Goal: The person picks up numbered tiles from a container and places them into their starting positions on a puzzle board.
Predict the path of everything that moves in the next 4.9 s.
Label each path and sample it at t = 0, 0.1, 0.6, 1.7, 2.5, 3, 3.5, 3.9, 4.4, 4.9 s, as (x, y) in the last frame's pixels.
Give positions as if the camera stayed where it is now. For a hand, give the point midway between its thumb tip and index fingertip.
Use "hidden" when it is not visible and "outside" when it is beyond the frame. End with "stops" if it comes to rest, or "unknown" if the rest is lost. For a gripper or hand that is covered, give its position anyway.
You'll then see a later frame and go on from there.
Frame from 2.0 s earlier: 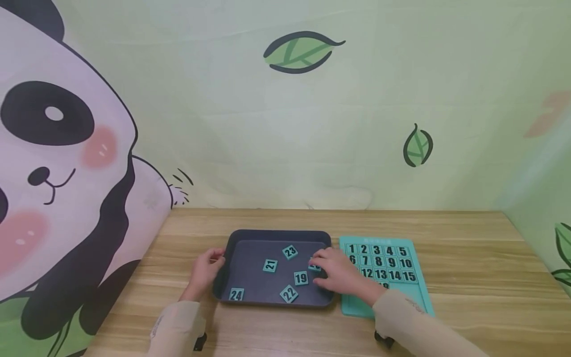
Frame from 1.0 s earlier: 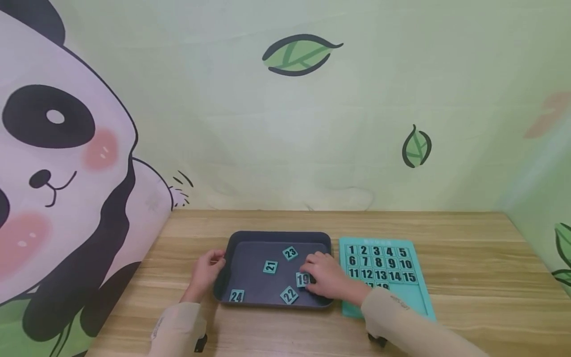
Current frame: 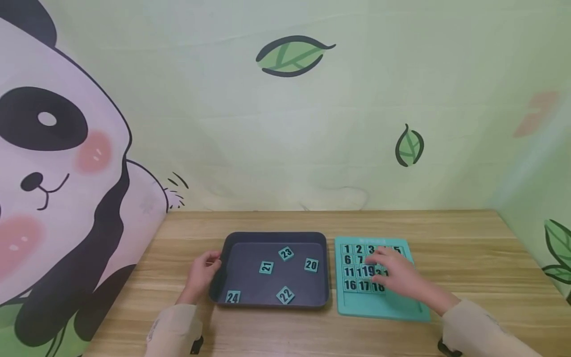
teal number tile 19: (368, 271) (376, 273) (394, 286) hidden hidden (393, 287) stops
teal number tile 20: (310, 265) (310, 265) (310, 265) (310, 265) (310, 265) (310, 265) (308, 264) (318, 264) (356, 266) (394, 275)
right hand: (358, 265) (364, 266) (381, 277) (355, 268) (306, 260) (304, 260) (304, 256) (314, 257) (348, 260) (381, 267)

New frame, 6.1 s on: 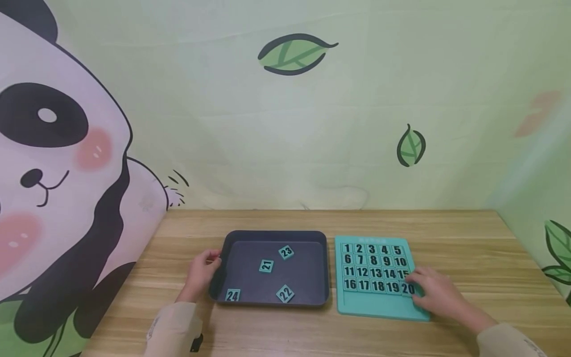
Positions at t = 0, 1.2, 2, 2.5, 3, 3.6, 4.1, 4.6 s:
teal number tile 21: (266, 266) (266, 266) (266, 266) (263, 267) (263, 267) (263, 272) (273, 279) (305, 282)
right hand: (395, 280) (332, 260) (270, 264) (264, 264) (261, 263) (263, 265) (273, 269) (302, 273)

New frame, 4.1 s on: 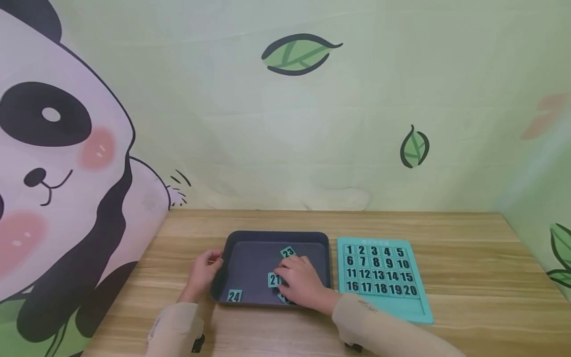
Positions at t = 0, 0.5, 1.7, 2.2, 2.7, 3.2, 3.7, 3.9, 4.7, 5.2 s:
teal number tile 21: (275, 280) (307, 283) (354, 299) stops
teal number tile 22: (284, 297) (284, 297) (284, 297) (284, 297) (284, 297) (284, 297) (287, 295) (287, 294) (328, 285) (362, 293)
right hand: (274, 270) (304, 274) (346, 290) (343, 289) (315, 274) (289, 278) (284, 284) (285, 283) (323, 277) (352, 285)

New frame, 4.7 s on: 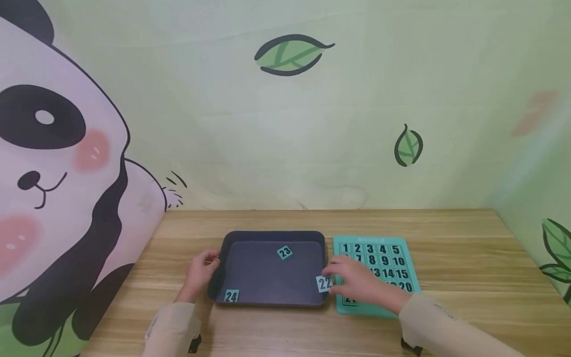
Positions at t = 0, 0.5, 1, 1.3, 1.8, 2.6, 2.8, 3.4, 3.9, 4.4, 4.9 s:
teal number tile 22: (324, 284) (358, 291) (364, 298) stops
teal number tile 23: (284, 252) (284, 252) (284, 252) (284, 252) (284, 252) (284, 252) (284, 253) (283, 268) (282, 269) (295, 277) (330, 276)
right hand: (319, 276) (348, 283) (355, 289) (355, 290) (338, 275) (287, 253) (283, 253) (281, 264) (281, 265) (293, 269) (324, 268)

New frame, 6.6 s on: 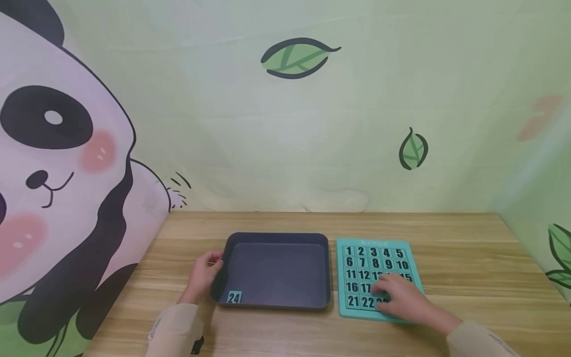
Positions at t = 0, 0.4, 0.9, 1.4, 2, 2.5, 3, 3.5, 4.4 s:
teal number tile 24: (234, 297) (234, 297) (234, 297) (234, 297) (239, 294) (247, 287) (250, 288) (274, 289) (365, 295)
right hand: (362, 289) (333, 273) (279, 269) (242, 283) (242, 286) (246, 278) (251, 280) (274, 280) (356, 287)

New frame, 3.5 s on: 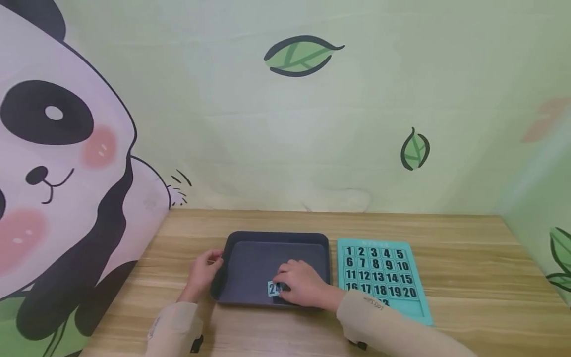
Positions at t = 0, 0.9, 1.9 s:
teal number tile 24: (274, 289) (365, 295) hidden
right hand: (274, 279) (357, 287) unknown

